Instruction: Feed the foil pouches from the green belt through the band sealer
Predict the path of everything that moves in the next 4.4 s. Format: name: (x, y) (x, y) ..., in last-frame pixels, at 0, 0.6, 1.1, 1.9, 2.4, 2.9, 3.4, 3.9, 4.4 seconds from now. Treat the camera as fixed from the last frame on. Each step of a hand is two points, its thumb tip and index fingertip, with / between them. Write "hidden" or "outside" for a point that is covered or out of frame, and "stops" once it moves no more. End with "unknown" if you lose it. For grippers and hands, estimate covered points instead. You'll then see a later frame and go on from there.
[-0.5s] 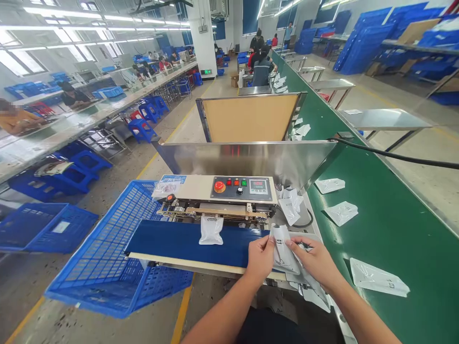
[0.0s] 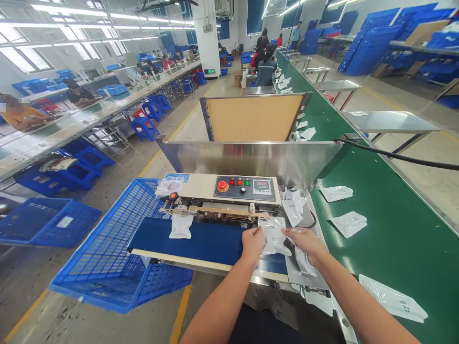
white foil pouch: (273, 236) (201, 223) (201, 223) (201, 223) hidden hidden hidden hidden hidden
white foil pouch: (305, 264) (279, 244) (286, 242) (267, 217) (267, 217) (267, 217) (267, 217) hidden hidden
white foil pouch: (392, 298) (392, 298) (392, 298) hidden hidden (352, 210) (303, 242) (255, 237) (218, 232)
white foil pouch: (349, 224) (349, 224) (349, 224) (349, 224) (350, 225) (351, 226) (317, 270) (292, 259) (286, 257)
white foil pouch: (336, 193) (336, 193) (336, 193) (336, 193) (336, 193) (364, 217) (340, 273) (312, 283) (312, 283)
left hand: (266, 221)/(265, 235) (274, 237)/(280, 239) (273, 227)/(268, 243) (206, 233)/(204, 230) (197, 261)/(197, 260) (235, 249)/(233, 250) (285, 234)/(282, 254) (244, 231)/(245, 232) (275, 241)/(280, 252)
right hand: (278, 228)/(283, 233) (288, 235)/(284, 232) (289, 232)/(294, 241) unknown

